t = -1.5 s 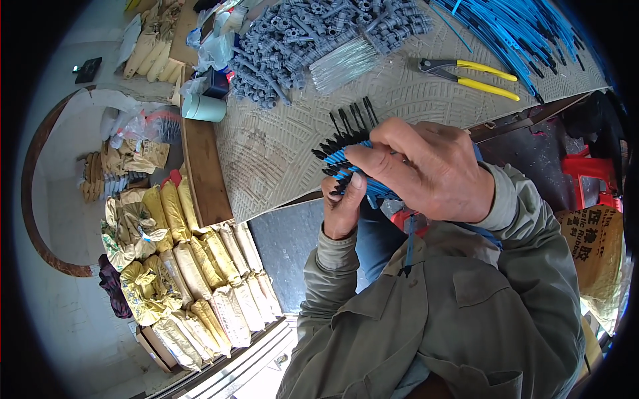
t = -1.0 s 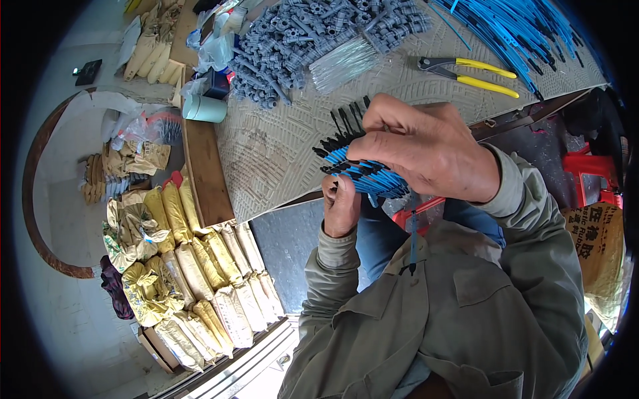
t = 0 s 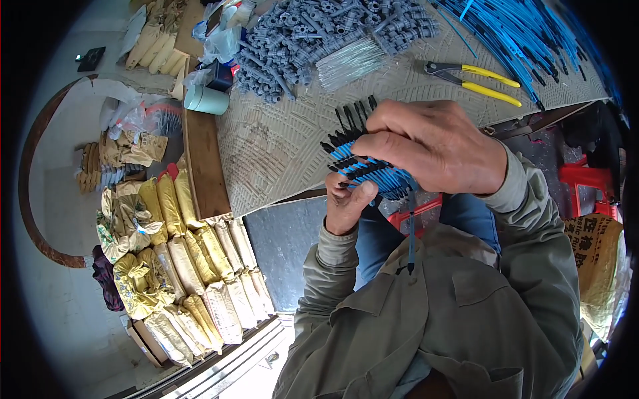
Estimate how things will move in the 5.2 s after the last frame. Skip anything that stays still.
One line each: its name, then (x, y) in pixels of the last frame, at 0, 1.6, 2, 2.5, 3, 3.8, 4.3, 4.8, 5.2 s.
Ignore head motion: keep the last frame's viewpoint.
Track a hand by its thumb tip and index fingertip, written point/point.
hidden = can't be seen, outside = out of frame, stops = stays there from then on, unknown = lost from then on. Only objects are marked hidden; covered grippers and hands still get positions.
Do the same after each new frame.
bundle of blue and black umbrella ribs threaded on wire: (367, 170) (359, 156) (358, 156) (359, 157) (360, 157) (356, 158) (355, 163) (348, 171) (351, 173)
left hand: (367, 191)/(354, 171) (387, 171)/(388, 157) (387, 172)/(387, 155) (387, 174)/(386, 155) (389, 177)/(388, 156) (391, 183)/(386, 155) (390, 183)/(384, 163) (386, 189)/(387, 167) (385, 191)/(384, 174)
right hand: (392, 158)/(367, 144) (412, 116)/(389, 111) (411, 119)/(379, 109) (394, 122)/(379, 114) (383, 122)/(375, 112) (369, 137)/(342, 128) (369, 135)/(355, 128) (356, 159)/(338, 149) (350, 159)/(339, 146)

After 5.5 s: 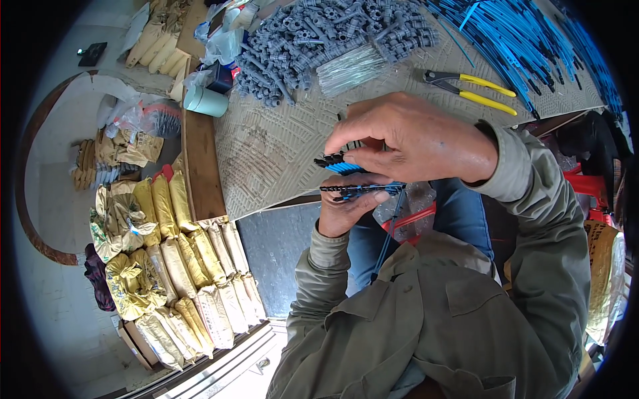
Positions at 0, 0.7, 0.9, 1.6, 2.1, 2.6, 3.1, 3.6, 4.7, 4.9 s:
bundle of blue and black umbrella ribs threaded on wire: (349, 175) (348, 178) (345, 180) (361, 169) (370, 163) (383, 172) (390, 186) (389, 191) stops
left hand: (385, 199)/(384, 180) (384, 201)/(378, 183) (385, 204)/(383, 185) (395, 199)/(396, 178) (399, 198)/(403, 174) (404, 223)/(411, 194) (404, 232)/(416, 203) (397, 229)/(412, 201) (403, 230)/(412, 205) (397, 233)/(413, 206)
right hand: (356, 156)/(341, 148) (347, 158)/(335, 148) (347, 177)/(337, 164) (386, 159)/(393, 143) (407, 144)/(386, 116) (395, 177)/(363, 145) unknown

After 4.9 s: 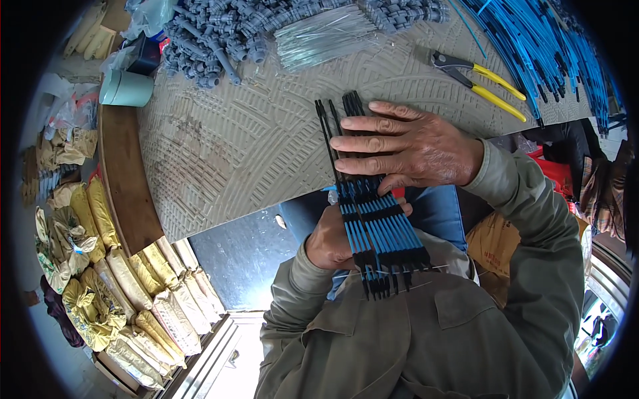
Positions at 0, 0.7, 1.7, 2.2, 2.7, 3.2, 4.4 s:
bundle of blue and black umbrella ribs threaded on wire: (369, 202) (370, 210) (367, 206) (364, 192) (362, 190) (369, 196) (363, 179)
left hand: (387, 256)/(405, 222) (351, 194)/(389, 198) (355, 190)/(394, 198) (374, 235)/(392, 206) (336, 208)/(383, 185) (387, 248)/(406, 212) (348, 291)/(327, 217)
right hand: (389, 196)/(341, 169) (402, 203)/(345, 173) (393, 202)/(343, 157) (386, 196)/(337, 162) (376, 187)/(337, 162) (373, 183)/(336, 149) (363, 164)/(331, 132)

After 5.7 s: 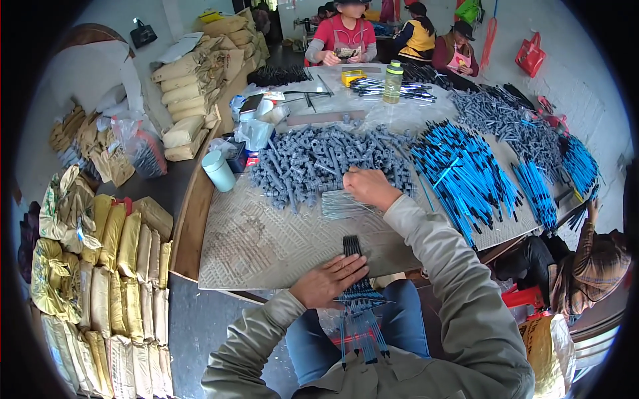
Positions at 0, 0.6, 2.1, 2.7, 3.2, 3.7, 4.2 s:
left hand: (342, 310)/(366, 268) (339, 314)/(366, 272) (349, 310)/(370, 267) (347, 312)/(370, 269) (362, 311)/(370, 269) (363, 302)/(365, 262) (371, 292)/(362, 260)
right hand: (350, 190)/(351, 190) (348, 190)/(347, 190) (375, 235)/(376, 231) (374, 243)/(374, 240) (375, 321)/(371, 304) (369, 302)/(370, 295) (394, 275)/(388, 265)

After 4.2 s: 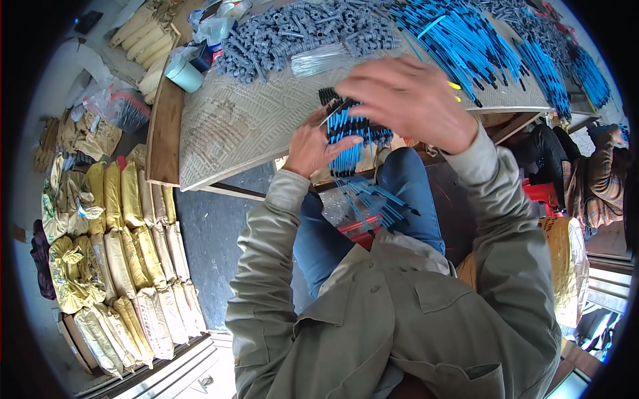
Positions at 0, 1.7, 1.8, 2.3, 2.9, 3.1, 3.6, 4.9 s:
bundle of blue and black umbrella ribs threaded on wire: (351, 135) (387, 184) (387, 183) (393, 185) (389, 192) (391, 190) (390, 189) (398, 192)
gray plastic umbrella runner: hidden (240, 84) (241, 85) (317, 129) (354, 164) (352, 160) (356, 163) (367, 159)
left hand: (360, 148)/(346, 115) (243, 95)/(241, 79) (240, 94)/(239, 79) (323, 141)/(317, 119) (340, 170)/(343, 155) (341, 168)/(342, 153) (344, 170)/(344, 150) (371, 184)/(354, 151)
right hand: (373, 107)/(362, 93) (376, 180)/(367, 180) (376, 179)/(366, 179) (383, 180)/(372, 183) (377, 197)/(366, 185) (380, 194)/(367, 182) (378, 191)/(366, 185) (381, 194)/(378, 191)

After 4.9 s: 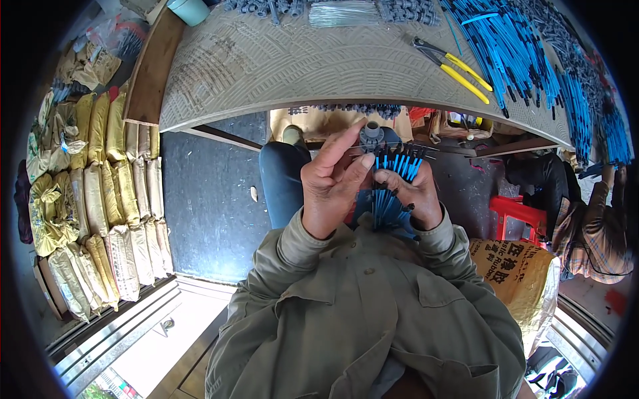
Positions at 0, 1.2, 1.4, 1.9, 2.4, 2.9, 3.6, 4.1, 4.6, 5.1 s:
bundle of blue and black umbrella ribs threaded on wire: (395, 180) (392, 179) (392, 182) (392, 182) (389, 184) (390, 181) (385, 178) (384, 180) (380, 184) (387, 193)
gray plastic umbrella runner: (371, 136) (356, 137) (356, 139) (359, 144) (354, 143) (354, 141) (357, 144) (355, 148) (353, 158) (364, 168)
left hand: (368, 165)/(359, 123) (360, 158)/(349, 126) (359, 161)/(350, 127) (365, 165)/(352, 130) (356, 163)/(347, 131) (357, 161)/(350, 129) (357, 165)/(353, 131) (355, 166)/(351, 134) (345, 176)/(356, 146) (355, 185)/(368, 157)
right hand: (377, 176)/(374, 172) (378, 171)/(385, 134) (407, 172)/(411, 133) (435, 153)/(429, 140) (428, 150)/(422, 142) (424, 146)/(420, 138) (376, 182)/(379, 155) (368, 182)/(373, 155) (370, 190)/(368, 159) (384, 191)/(382, 162)

